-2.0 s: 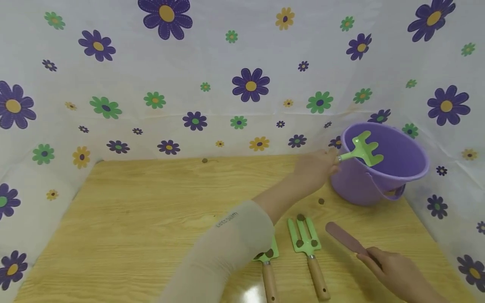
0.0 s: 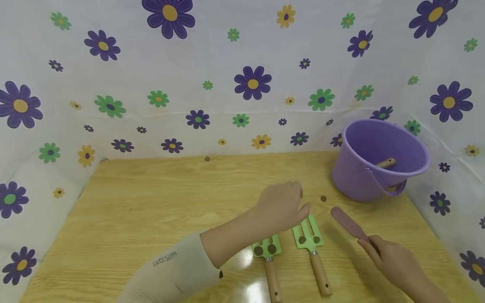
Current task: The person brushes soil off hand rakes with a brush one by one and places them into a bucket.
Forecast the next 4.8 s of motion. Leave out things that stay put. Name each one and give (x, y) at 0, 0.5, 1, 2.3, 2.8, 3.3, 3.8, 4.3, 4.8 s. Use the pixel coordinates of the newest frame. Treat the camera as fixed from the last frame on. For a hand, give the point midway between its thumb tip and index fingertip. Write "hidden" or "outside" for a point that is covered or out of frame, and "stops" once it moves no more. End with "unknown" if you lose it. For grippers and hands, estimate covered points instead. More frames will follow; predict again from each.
green three-pronged hand fork with wooden handle: (268, 258) (268, 258) (268, 258) hidden (245, 229) (236, 221) (241, 221) (243, 214) (248, 208)
mauve brush: (356, 230) (355, 228) (356, 227) (349, 229) (344, 229) (339, 226) (329, 219) (308, 197) (287, 196)
left hand: (292, 198) (268, 219) (254, 242) unknown
right hand: (347, 239) (347, 239) (347, 238) (340, 239) (336, 238) (330, 235) (322, 228) (301, 207) (284, 209)

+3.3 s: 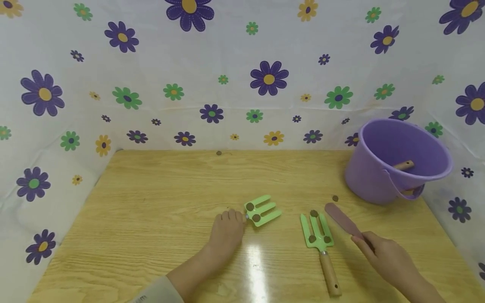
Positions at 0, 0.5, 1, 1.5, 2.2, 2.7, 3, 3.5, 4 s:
green three-pronged hand fork with wooden handle: (247, 216) (252, 216) (254, 210) (259, 204) (258, 205) (257, 205) (257, 206) (256, 207) (253, 210)
mauve brush: (350, 226) (341, 219) (321, 197) (300, 194) (274, 202) (274, 202) (275, 202) (277, 200) (291, 193)
left hand: (230, 215) (235, 211) (239, 207) (243, 206) (243, 208) (243, 208) (242, 209) (241, 211) (239, 212)
right hand: (341, 235) (333, 228) (313, 206) (296, 207) (274, 214) (274, 216) (275, 214) (278, 212) (290, 207)

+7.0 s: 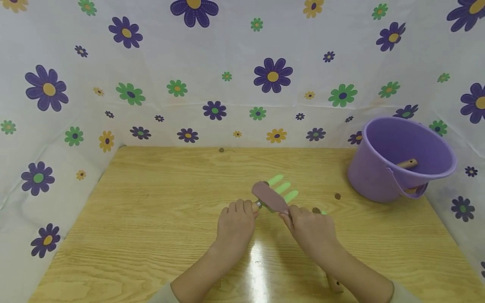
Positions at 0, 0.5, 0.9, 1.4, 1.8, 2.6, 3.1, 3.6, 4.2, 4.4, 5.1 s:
mauve brush: (277, 202) (280, 199) (291, 192) (300, 188) (302, 186) (286, 193) (276, 201) (276, 203) (279, 199) (281, 198) (296, 188)
right hand: (277, 212) (282, 209) (291, 205) (299, 201) (300, 201) (284, 205) (276, 215) (278, 217) (280, 210) (283, 210) (297, 202)

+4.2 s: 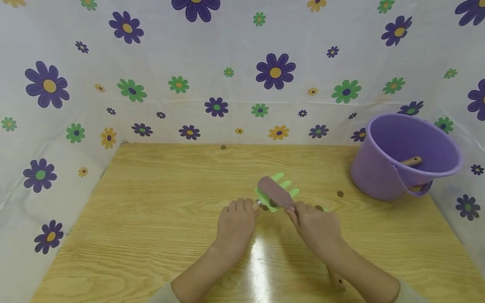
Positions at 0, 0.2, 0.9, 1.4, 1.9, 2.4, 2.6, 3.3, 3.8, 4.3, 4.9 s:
mauve brush: (281, 197) (283, 196) (299, 186) (304, 184) (300, 185) (286, 192) (278, 199) (277, 204) (280, 201) (282, 198) (288, 193)
right hand: (283, 208) (285, 207) (300, 200) (303, 199) (298, 201) (285, 207) (279, 214) (277, 218) (282, 215) (285, 213) (287, 205)

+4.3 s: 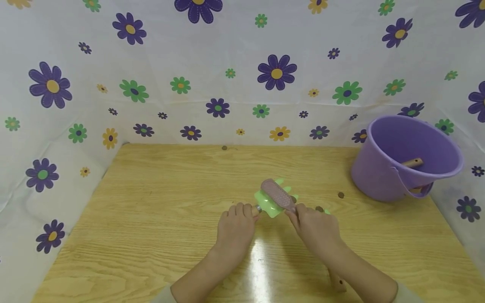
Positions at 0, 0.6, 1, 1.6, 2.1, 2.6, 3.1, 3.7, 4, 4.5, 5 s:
green three-pronged hand fork with wooden handle: (259, 208) (257, 209) (254, 210) (251, 212) (249, 218) (253, 220) (256, 220) (258, 218) (258, 219) (258, 222) (258, 224)
mauve brush: (283, 199) (288, 194) (293, 190) (304, 185) (307, 183) (299, 188) (282, 201) (271, 213) (271, 213) (277, 207) (284, 202)
left hand: (244, 211) (241, 211) (239, 213) (237, 215) (241, 220) (244, 221) (246, 220) (247, 219) (247, 220) (247, 223) (247, 225)
right hand: (286, 214) (288, 207) (291, 204) (301, 200) (304, 201) (297, 203) (284, 216) (275, 224) (274, 225) (281, 220) (286, 215)

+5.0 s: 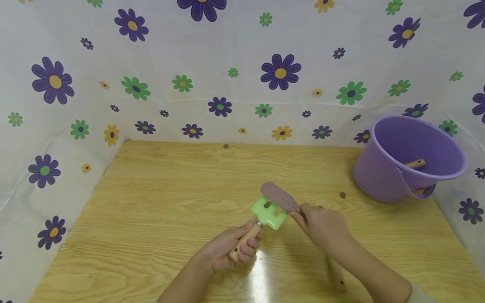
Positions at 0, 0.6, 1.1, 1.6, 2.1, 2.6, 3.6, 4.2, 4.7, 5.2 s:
mauve brush: (286, 201) (292, 196) (300, 191) (288, 195) (275, 211) (273, 218) (280, 209) (286, 204) (290, 199) (295, 196)
right hand: (288, 214) (292, 209) (297, 205) (291, 208) (277, 221) (276, 227) (283, 220) (289, 215) (292, 210) (296, 206)

